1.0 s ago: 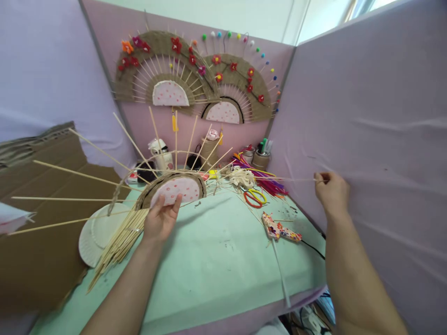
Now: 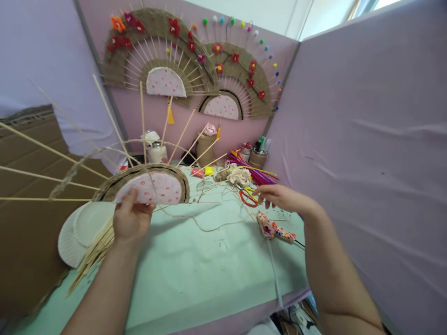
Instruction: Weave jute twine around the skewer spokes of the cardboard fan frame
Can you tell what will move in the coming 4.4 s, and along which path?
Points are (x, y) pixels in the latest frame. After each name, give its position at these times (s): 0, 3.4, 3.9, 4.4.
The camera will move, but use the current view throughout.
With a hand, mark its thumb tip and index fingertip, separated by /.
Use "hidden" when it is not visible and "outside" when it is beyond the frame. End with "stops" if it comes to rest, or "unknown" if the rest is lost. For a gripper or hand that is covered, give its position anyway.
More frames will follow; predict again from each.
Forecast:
cardboard fan frame with skewer spokes: (145, 185) hidden hidden (133, 197)
right hand: (263, 195)/(254, 197) (223, 154)/(222, 154) (222, 153)/(222, 152) (227, 142)/(226, 145)

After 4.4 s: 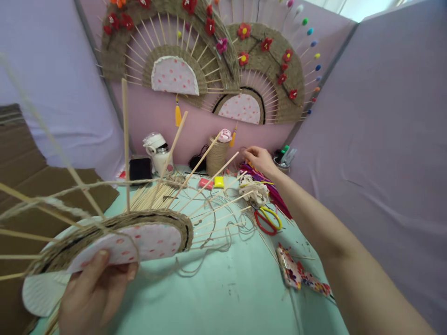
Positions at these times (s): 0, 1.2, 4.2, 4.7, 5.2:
cardboard fan frame with skewer spokes: (119, 240) (183, 215) (193, 245) (193, 245) (198, 239)
floral hot glue gun: (297, 273) (292, 263) (246, 285) (254, 302) (316, 244)
left hand: (110, 248)/(111, 252) (170, 218)/(171, 218) (196, 253)/(197, 228) (197, 253)/(197, 230) (191, 250)/(186, 234)
right hand: (245, 153)/(243, 156) (310, 282)/(298, 256) (222, 275)/(213, 273) (225, 273)/(217, 264) (304, 256)/(301, 241)

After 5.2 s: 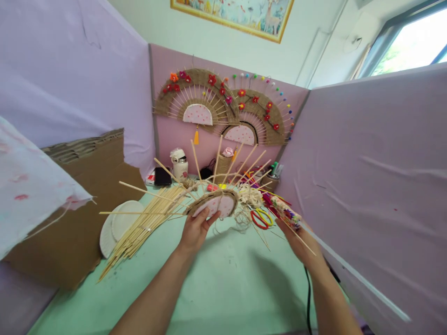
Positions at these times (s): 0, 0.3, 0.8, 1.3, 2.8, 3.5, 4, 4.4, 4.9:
floral hot glue gun: (281, 208) (297, 245) (318, 252) stops
jute twine strand: (241, 220) (241, 220) (241, 220) (225, 224) (244, 180) (243, 195) (236, 214) stops
right hand: (278, 221)/(279, 217) (299, 253)/(298, 245) (243, 207)/(242, 199) (227, 187)/(227, 192) (261, 139)/(265, 133) (257, 178)/(256, 177) (237, 196)/(234, 177) (238, 196)/(235, 193) (239, 196)/(236, 191)

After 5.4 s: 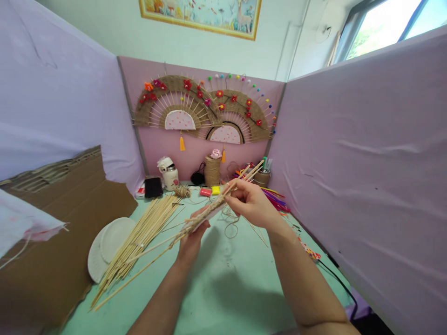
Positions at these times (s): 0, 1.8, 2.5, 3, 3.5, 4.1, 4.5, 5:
floral hot glue gun: (309, 250) (309, 250) (309, 250) (309, 250) (309, 250) (309, 250) (293, 236) (294, 239)
jute twine strand: (230, 219) (231, 220) (231, 220) (231, 220) (231, 220) (231, 217) (246, 237) (246, 237)
right hand: (225, 199)/(223, 196) (226, 203)/(224, 198) (230, 201)/(226, 198) (227, 203)/(224, 199) (225, 200)/(222, 194) (252, 207)/(250, 205) (293, 227)/(290, 226) (300, 255)/(298, 239)

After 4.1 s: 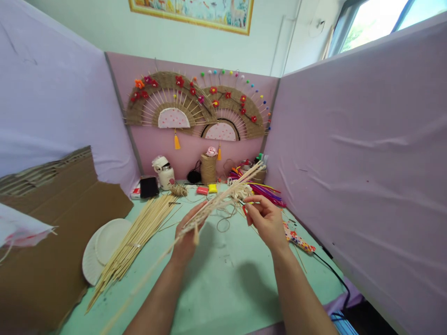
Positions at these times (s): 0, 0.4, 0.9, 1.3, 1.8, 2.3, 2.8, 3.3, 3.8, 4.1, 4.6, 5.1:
cardboard fan frame with skewer spokes: (206, 208) (209, 211) (206, 216) (209, 221) stops
floral hot glue gun: (296, 239) (288, 230) (290, 233) (291, 230) (292, 213) (263, 215) (258, 216) stops
jute twine strand: (227, 214) (242, 234) stops
left hand: (202, 219)/(202, 205) (213, 227)/(215, 209) (208, 230)/(210, 212) (210, 234)/(215, 221) stops
right hand: (247, 204)/(245, 202) (288, 221)/(286, 221) (295, 249)/(294, 233) (294, 235)/(293, 228) (288, 221)/(295, 228) (265, 227)/(275, 230) (260, 227)/(275, 230) (260, 227)/(275, 229) (260, 227)/(273, 229) stops

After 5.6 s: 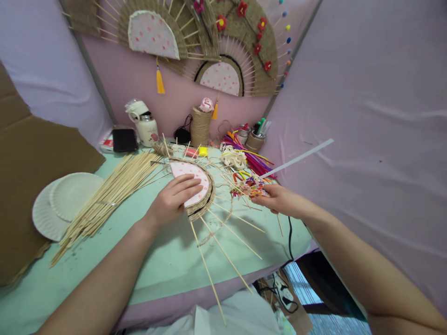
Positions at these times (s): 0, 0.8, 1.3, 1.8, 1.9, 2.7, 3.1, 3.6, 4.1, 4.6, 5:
floral hot glue gun: (251, 187) (252, 187) (252, 188) (252, 187) (252, 187) (253, 186) (254, 188) (261, 178) (297, 172) (294, 172) (259, 185)
right hand: (250, 199)/(260, 201) (252, 199)/(260, 201) (251, 199)/(259, 201) (251, 199)/(260, 201) (251, 199)/(261, 202) (252, 198)/(263, 201) (253, 200)/(262, 202) (260, 191)/(269, 195) (292, 176)/(293, 184) (286, 180)/(291, 186) (258, 196)/(268, 201)

